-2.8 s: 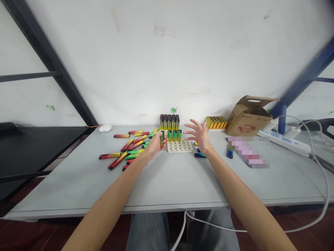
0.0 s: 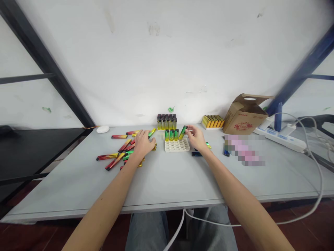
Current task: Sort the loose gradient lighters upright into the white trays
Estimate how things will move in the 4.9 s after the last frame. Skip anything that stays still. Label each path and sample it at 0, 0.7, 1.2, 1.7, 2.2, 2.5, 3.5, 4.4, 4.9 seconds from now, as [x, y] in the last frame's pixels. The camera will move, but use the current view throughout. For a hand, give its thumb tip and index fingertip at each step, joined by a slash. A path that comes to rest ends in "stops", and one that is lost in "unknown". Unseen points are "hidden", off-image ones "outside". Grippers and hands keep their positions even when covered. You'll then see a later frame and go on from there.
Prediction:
green-yellow gradient lighter: [152, 132] [153, 136] [154, 136] [152, 133] [155, 136] [151, 132] [156, 138] [159, 137] [169, 141]
left hand: [153, 138]/[152, 132] [154, 139]/[155, 137] [153, 140]/[154, 138] [153, 134]/[153, 128] [159, 137]/[159, 139] [157, 131]/[156, 134] [156, 131]/[158, 137] [158, 130]/[165, 135] [173, 140]/[176, 141]
right hand: [185, 130]/[184, 128] [182, 134]/[181, 132] [186, 129]/[181, 130] [186, 129]/[181, 130] [185, 130]/[181, 129] [186, 129]/[183, 125] [182, 133]/[180, 137] [190, 127]/[185, 125] [181, 131]/[178, 129]

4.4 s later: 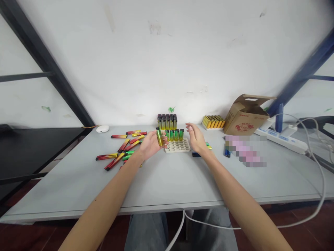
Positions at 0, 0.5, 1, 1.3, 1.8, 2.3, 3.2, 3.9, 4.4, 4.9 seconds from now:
green-yellow gradient lighter: [159, 137] [170, 141] [172, 140] [185, 129] [187, 133] [184, 132] stops
left hand: [158, 130]/[165, 135] [173, 140]/[177, 141] [177, 141]/[179, 143] [170, 133]/[172, 138] [156, 133]/[159, 133] [169, 147]/[165, 135] [168, 149]/[165, 141] [166, 149]/[160, 144] stops
right hand: [190, 127]/[185, 125] [181, 131]/[179, 129] [174, 136]/[174, 133] [190, 124]/[191, 123] [189, 130]/[188, 127] [194, 126]/[190, 125] [183, 149]/[183, 139] [181, 148]/[184, 140] [184, 148]/[187, 139] [180, 147]/[182, 137]

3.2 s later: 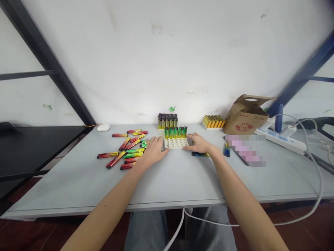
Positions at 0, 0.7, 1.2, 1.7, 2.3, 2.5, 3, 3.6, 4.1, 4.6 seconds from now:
green-yellow gradient lighter: hidden [161, 147] [161, 147] [161, 144] [160, 139] [160, 139] [151, 123] [174, 133] [181, 134] [183, 136]
left hand: [169, 148]/[166, 141] [167, 148]/[160, 143] [165, 147]/[162, 141] [166, 147]/[161, 140] [155, 144]/[162, 142] [153, 144]/[161, 142] [151, 128]/[149, 119] [173, 138]/[169, 131] [166, 140]/[167, 137] [167, 147]/[166, 145]
right hand: [183, 148]/[183, 138] [181, 148]/[185, 139] [184, 147]/[187, 139] [180, 146]/[182, 136] [183, 141]/[185, 139] [184, 138]/[184, 137] [198, 122]/[192, 122] [177, 131]/[175, 131] [181, 129]/[178, 133] [181, 128]/[180, 135]

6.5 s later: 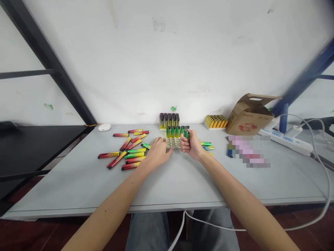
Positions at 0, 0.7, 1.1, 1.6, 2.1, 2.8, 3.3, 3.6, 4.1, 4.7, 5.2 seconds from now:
green-yellow gradient lighter: [186, 137] [182, 136] [178, 137] [163, 131] [167, 134] [168, 134] stops
green-yellow gradient lighter: hidden hidden hidden hidden hidden hidden hidden hidden hidden [155, 143] [166, 137]
left hand: [171, 148]/[169, 146] [168, 140]/[171, 139] [174, 135]/[177, 142] [165, 132]/[164, 133] [166, 136]/[167, 137] [166, 137]/[166, 133] [166, 137]/[165, 136] [165, 135]/[164, 135] [153, 140]/[153, 140] [157, 147]/[157, 146] [169, 141]/[168, 128]
right hand: [185, 131]/[187, 140] [181, 132]/[174, 131] [178, 134]/[176, 146] [181, 134]/[180, 138] [179, 147]/[173, 145] [178, 148]/[172, 146] [178, 148]/[172, 146] [178, 148]/[173, 146] [178, 146]/[174, 144] [177, 146]/[174, 142] [174, 140]/[173, 142]

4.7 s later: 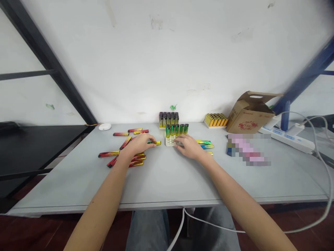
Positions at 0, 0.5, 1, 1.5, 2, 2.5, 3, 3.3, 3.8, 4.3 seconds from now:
green-yellow gradient lighter: [154, 142] [165, 136] [160, 132] [161, 137] [162, 137] [164, 140] [165, 141] [165, 141] [166, 138] [170, 138]
left hand: [156, 145]/[156, 145] [169, 139]/[167, 126] [164, 127]/[164, 130] [157, 124]/[165, 138] [162, 131]/[164, 138] [164, 132]/[165, 139] [166, 133]/[167, 141] [166, 133]/[167, 140] [166, 132]/[169, 137] [175, 137]/[178, 139]
right hand: [176, 145]/[174, 141] [174, 139]/[172, 140] [176, 135]/[174, 139] [200, 119]/[186, 123] [200, 120]/[187, 123] [199, 119]/[187, 124] [198, 119]/[185, 124] [198, 120]/[185, 125] [199, 118]/[184, 125] [201, 117]/[186, 124]

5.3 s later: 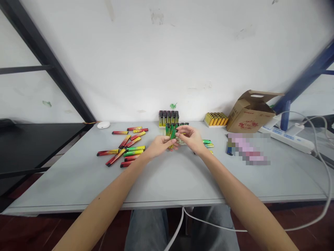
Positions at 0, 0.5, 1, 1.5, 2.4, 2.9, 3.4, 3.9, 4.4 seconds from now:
green-yellow gradient lighter: [173, 137] [173, 129] stops
green-yellow gradient lighter: hidden hidden [144, 145] [153, 144] [162, 135] [156, 129] [160, 134] [162, 138] [162, 138]
left hand: [178, 140]/[178, 144] [162, 138]/[158, 139] [169, 143]/[165, 139] [157, 144]/[153, 139] [168, 138]/[164, 128] [161, 125]/[161, 126] [157, 123]/[166, 133] [162, 130]/[165, 137] [162, 132]/[164, 137]
right hand: [176, 134]/[177, 131] [181, 130]/[179, 127] [178, 131]/[175, 129] [180, 134]/[177, 124] [172, 138]/[169, 134] [175, 138]/[172, 139] [189, 125]/[183, 127] [196, 119]/[183, 125] [195, 119]/[182, 126]

